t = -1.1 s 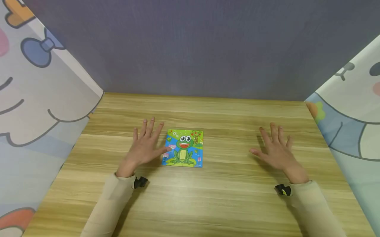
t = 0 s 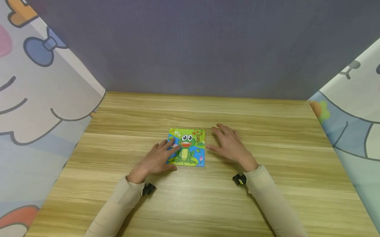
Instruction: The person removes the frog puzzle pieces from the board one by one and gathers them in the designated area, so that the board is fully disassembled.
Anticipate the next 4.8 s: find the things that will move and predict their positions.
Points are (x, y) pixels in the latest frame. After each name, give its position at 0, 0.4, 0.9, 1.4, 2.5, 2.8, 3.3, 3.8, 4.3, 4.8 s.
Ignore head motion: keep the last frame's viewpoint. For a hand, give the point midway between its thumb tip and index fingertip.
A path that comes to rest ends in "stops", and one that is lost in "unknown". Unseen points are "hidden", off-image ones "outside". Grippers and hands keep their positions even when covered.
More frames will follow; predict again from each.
right hand: (210, 139) (197, 137) (183, 136) (178, 136) (176, 138) (174, 137) (171, 137) stops

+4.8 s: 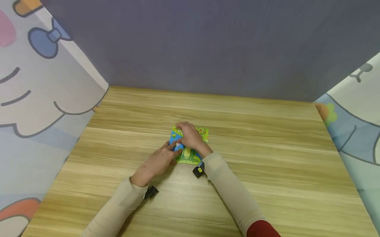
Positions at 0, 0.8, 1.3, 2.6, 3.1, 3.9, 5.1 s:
green and blue corner puzzle piece with white flower: (178, 132) (178, 132) (178, 132) (179, 132) (188, 130) (221, 131) (237, 133)
right hand: (174, 134) (173, 134) (174, 135) (180, 131) (191, 127) (226, 128) (244, 130)

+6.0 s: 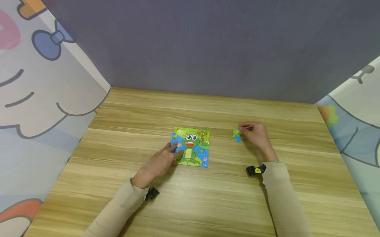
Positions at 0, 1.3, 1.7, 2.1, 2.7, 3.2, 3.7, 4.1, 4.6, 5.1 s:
right hand: (242, 127) (187, 133) (185, 135) (184, 136) (183, 138) (184, 138) (184, 138) (184, 136) (186, 134) (194, 131)

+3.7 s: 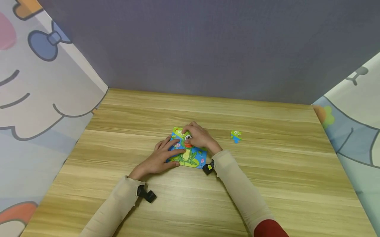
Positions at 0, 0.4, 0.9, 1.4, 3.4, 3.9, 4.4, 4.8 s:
frog eyes puzzle piece: (188, 136) (188, 135) (190, 135) (192, 135) (255, 137) stops
right hand: (181, 138) (182, 136) (183, 135) (192, 132) (261, 133) (259, 134) stops

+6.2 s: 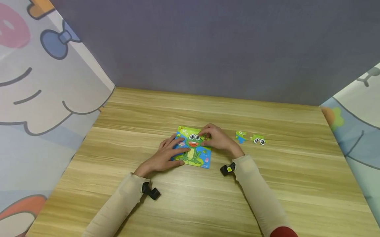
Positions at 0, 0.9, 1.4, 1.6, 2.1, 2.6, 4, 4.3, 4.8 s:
green corner puzzle piece with red and brown pattern: (207, 138) (206, 138) (206, 138) (206, 138) (206, 136) (206, 136) (233, 134) (243, 134) (263, 136)
left hand: (185, 159) (184, 151) stops
right hand: (199, 142) (198, 144) (198, 144) (198, 143) (199, 137) (206, 134) (238, 130) (250, 131) (271, 132)

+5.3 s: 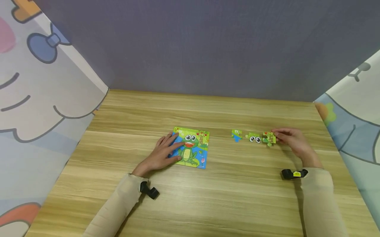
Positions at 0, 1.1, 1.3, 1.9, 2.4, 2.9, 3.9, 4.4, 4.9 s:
right hand: (277, 133) (276, 132) (273, 132) (245, 132) (207, 133) (181, 142) (177, 147) (177, 147) (178, 144)

